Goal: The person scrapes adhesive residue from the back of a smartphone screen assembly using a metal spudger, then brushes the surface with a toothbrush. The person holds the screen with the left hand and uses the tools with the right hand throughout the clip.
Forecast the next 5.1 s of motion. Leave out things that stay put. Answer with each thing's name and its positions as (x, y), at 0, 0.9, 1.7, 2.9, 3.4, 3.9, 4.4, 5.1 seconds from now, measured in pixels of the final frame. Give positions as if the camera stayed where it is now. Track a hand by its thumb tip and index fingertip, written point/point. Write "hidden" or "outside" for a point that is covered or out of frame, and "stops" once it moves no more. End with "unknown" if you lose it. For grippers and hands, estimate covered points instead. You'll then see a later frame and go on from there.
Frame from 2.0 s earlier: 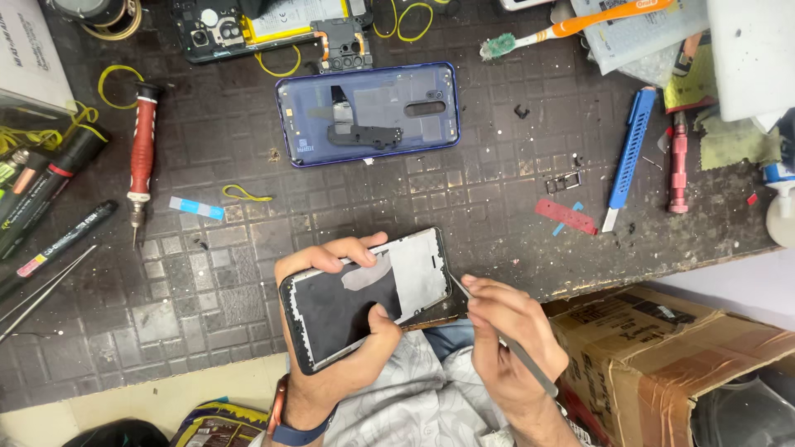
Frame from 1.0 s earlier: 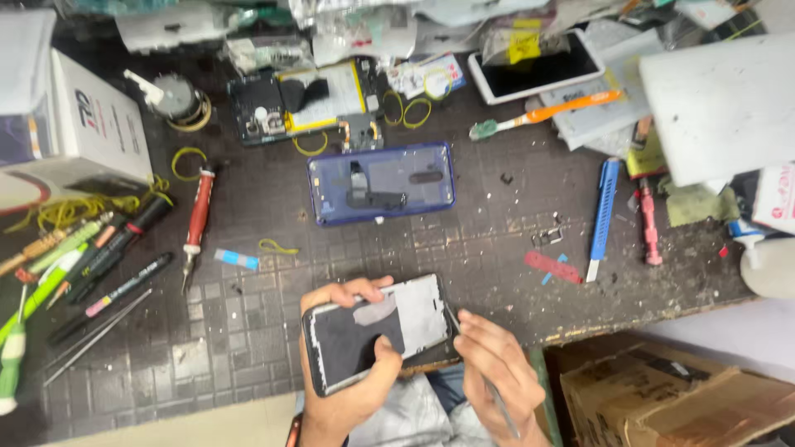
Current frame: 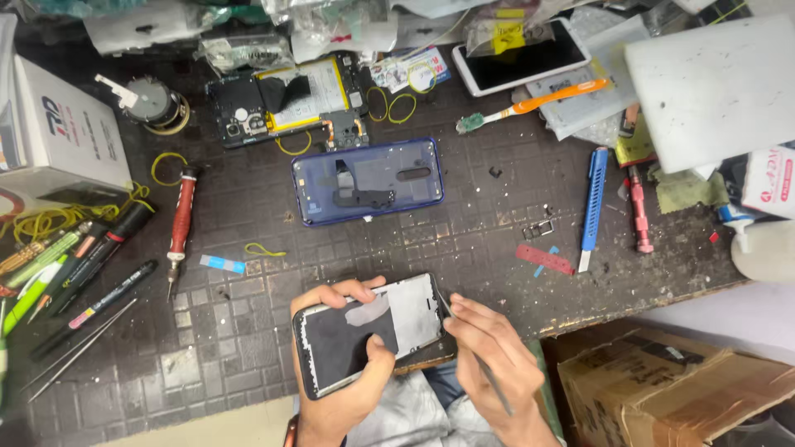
black and silver phone screen frame: (369, 334) (366, 331) (364, 333) (363, 335) (364, 335) (362, 334) (364, 331) (378, 318)
metal spudger: (476, 354) (470, 331) (479, 314) (501, 318) (506, 327) (494, 319) (522, 305) (522, 309)
left hand: (376, 341)/(343, 299) (374, 338)/(342, 296) (372, 339)/(339, 294) (374, 342)/(339, 301) (375, 341)/(337, 301) (374, 343)/(338, 300) (372, 338)/(338, 292) (356, 322)/(326, 291)
right hand: (460, 324)/(455, 317) (459, 300)/(445, 293) (443, 286)/(442, 286) (461, 317)/(460, 312) (465, 331)/(460, 325) (456, 326)/(454, 317) (479, 318)/(465, 315) (496, 313)/(471, 311)

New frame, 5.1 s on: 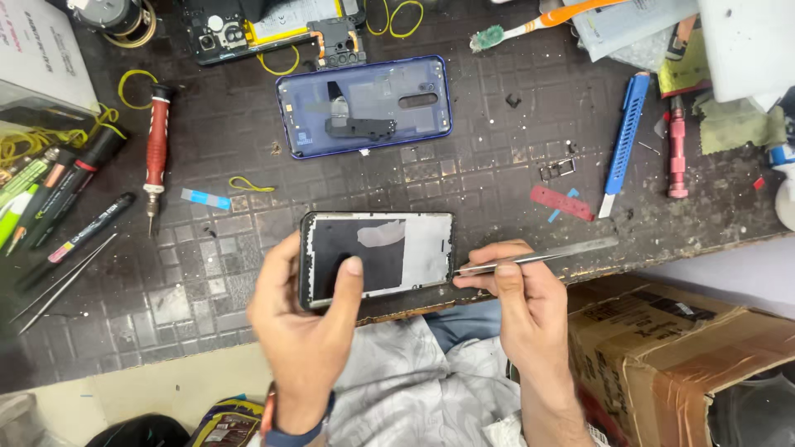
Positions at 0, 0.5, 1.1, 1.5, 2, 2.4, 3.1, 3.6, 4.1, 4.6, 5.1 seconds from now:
black and silver phone screen frame: (378, 258) (391, 251) (396, 244) (398, 244) stops
metal spudger: (535, 256) (568, 262) (559, 256) (563, 257) (558, 253) (555, 249) (531, 258) (547, 256) (492, 276) (531, 266) (489, 285)
left hand: (354, 262)/(321, 228) (360, 267)/(329, 241) (368, 262)/(337, 240) (368, 263)/(337, 238) (369, 263)/(338, 242) (372, 264)/(344, 242) (376, 269)/(346, 244) stops
right hand: (506, 259)/(478, 257) (534, 267)/(529, 255) (520, 251)/(529, 245) (523, 251)/(534, 245) (517, 251)/(522, 247) (515, 246)/(518, 245) (489, 252)/(490, 256) (498, 254)/(498, 256) (455, 270)/(457, 263) (480, 265)/(483, 262) (451, 274)/(454, 271)

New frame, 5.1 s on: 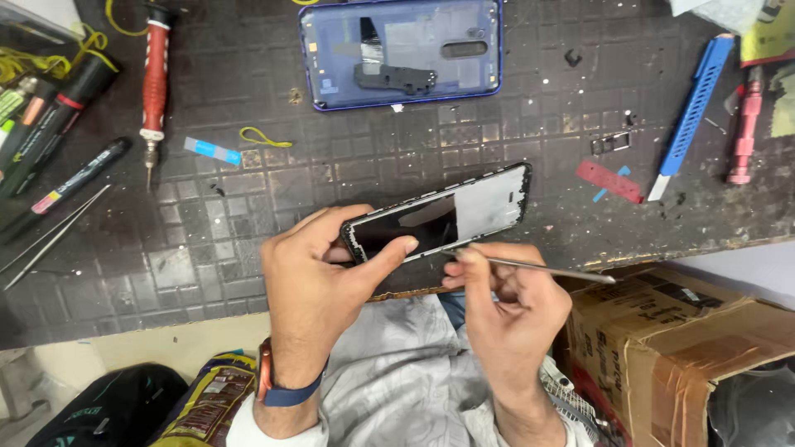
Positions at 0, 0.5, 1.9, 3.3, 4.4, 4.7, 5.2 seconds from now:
metal spudger: (528, 266) (543, 259) (446, 281) (613, 247) (614, 243) (550, 254) (491, 275)
right hand: (484, 250)/(489, 247) (476, 251)/(477, 245) (404, 277)/(401, 270) (573, 242)/(593, 232) (583, 230)/(584, 227) (516, 252)/(517, 245) (454, 268)/(456, 260)

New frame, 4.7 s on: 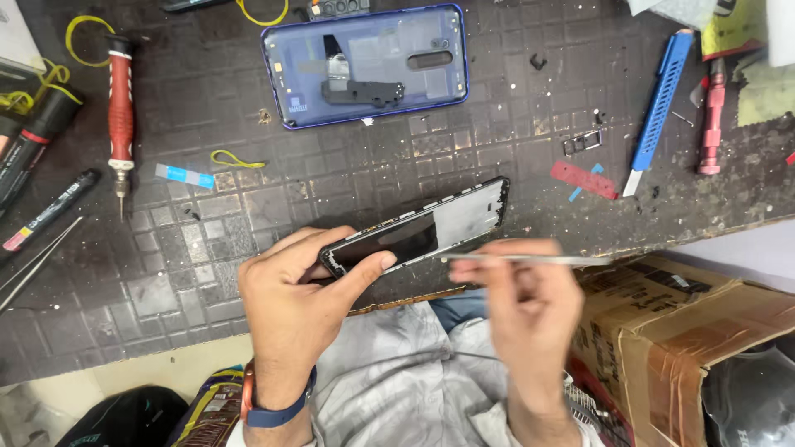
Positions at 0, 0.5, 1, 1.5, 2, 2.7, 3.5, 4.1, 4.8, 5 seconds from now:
black and silver phone screen frame: (417, 231) (415, 230) (413, 228) (418, 232) (413, 226) (377, 229) (367, 217) stops
metal spudger: (527, 258) (469, 283) (439, 300) (453, 317) (457, 307) (528, 313) (514, 304) (509, 304) (491, 243) (496, 254)
left hand: (385, 256)/(359, 232) (381, 254)/(355, 229) (383, 251)/(356, 228) (386, 253)/(357, 229) (384, 252)/(359, 229) (350, 252)/(333, 239) (338, 216)/(318, 216) (347, 217)/(322, 210) stops
right hand: (494, 258)/(494, 250) (432, 279)/(434, 271) (402, 299)/(402, 289) (413, 301)/(410, 296) (429, 296)/(429, 290) (503, 276)/(512, 272) (489, 262)/(496, 261) (482, 255)/(491, 258) (473, 213)/(482, 207) (477, 213)/(486, 216)

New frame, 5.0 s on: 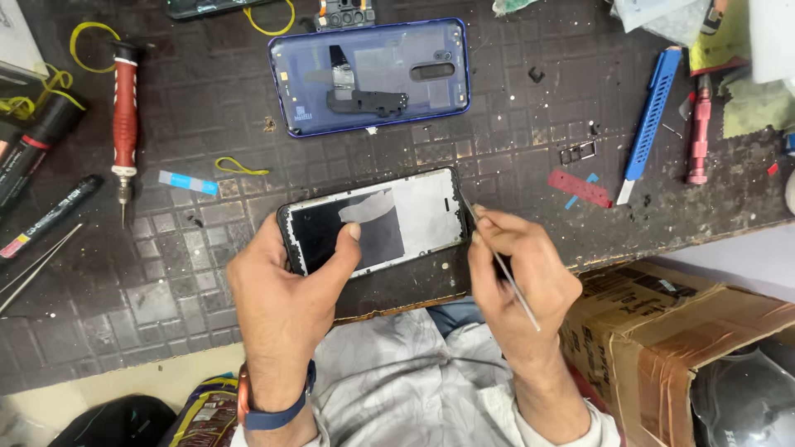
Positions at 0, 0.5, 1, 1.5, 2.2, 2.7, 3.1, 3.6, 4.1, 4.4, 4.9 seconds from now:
black and silver phone screen frame: (373, 226) (373, 226) (369, 226) (377, 229) (394, 265) (410, 237) (399, 221) stops
metal spudger: (499, 261) (516, 221) (489, 232) (514, 209) (526, 202) (599, 206) (534, 333) (515, 353) (505, 351) (497, 358) (499, 356)
left hand: (354, 227)/(328, 219) (352, 227)/(331, 216) (348, 229)/(326, 218) (353, 231)/(331, 219) (364, 291)/(349, 260) (411, 283)/(391, 269) (420, 249)/(390, 252) (415, 245)/(392, 239) (417, 245)/(395, 235) stops
right hand: (480, 222)/(489, 224) (473, 192)/(479, 190) (446, 195)/(448, 197) (458, 192)/(470, 187) (474, 188)/(487, 186) (564, 193)/(569, 169) (510, 307)/(525, 299) (480, 319)/(497, 318) (476, 314)/(492, 313) (469, 314)/(479, 317) (470, 316)/(481, 317)

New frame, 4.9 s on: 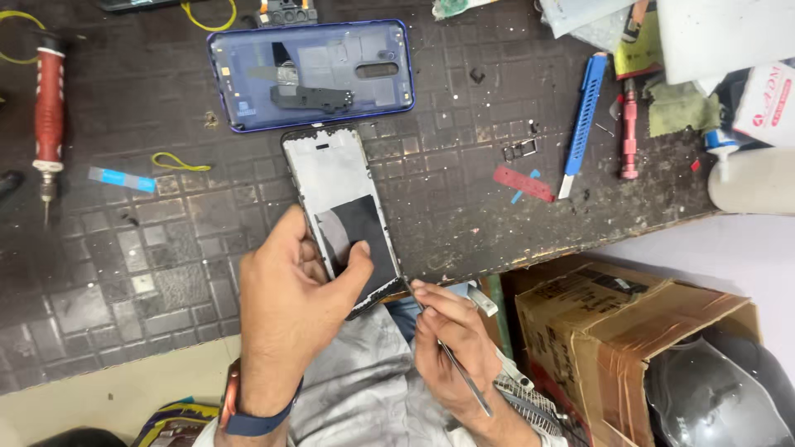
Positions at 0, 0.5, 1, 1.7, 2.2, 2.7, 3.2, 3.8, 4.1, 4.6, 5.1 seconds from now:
metal spudger: (447, 349) (440, 349) (434, 342) (432, 340) (433, 330) (429, 298) (435, 294) (428, 267) (407, 199) (444, 337) (430, 311)
left hand: (362, 244)/(341, 230) (362, 244)/(342, 235) (364, 239)/(343, 226) (363, 238)/(344, 226) (367, 237)/(350, 214) (369, 239)/(354, 212) (368, 241)/(351, 225) (365, 242)/(349, 227) (364, 240)/(344, 233) (366, 244)/(344, 237) (363, 243)/(342, 239)
right hand: (420, 313)/(429, 312) (418, 307)/(428, 311) (413, 302)/(419, 296) (413, 302)/(417, 302) (410, 289)/(415, 288) (405, 263)/(411, 256) (409, 259)/(417, 258) (396, 234)/(407, 232) (383, 178)/(389, 171) (416, 303)/(425, 300) (407, 281)/(416, 277)

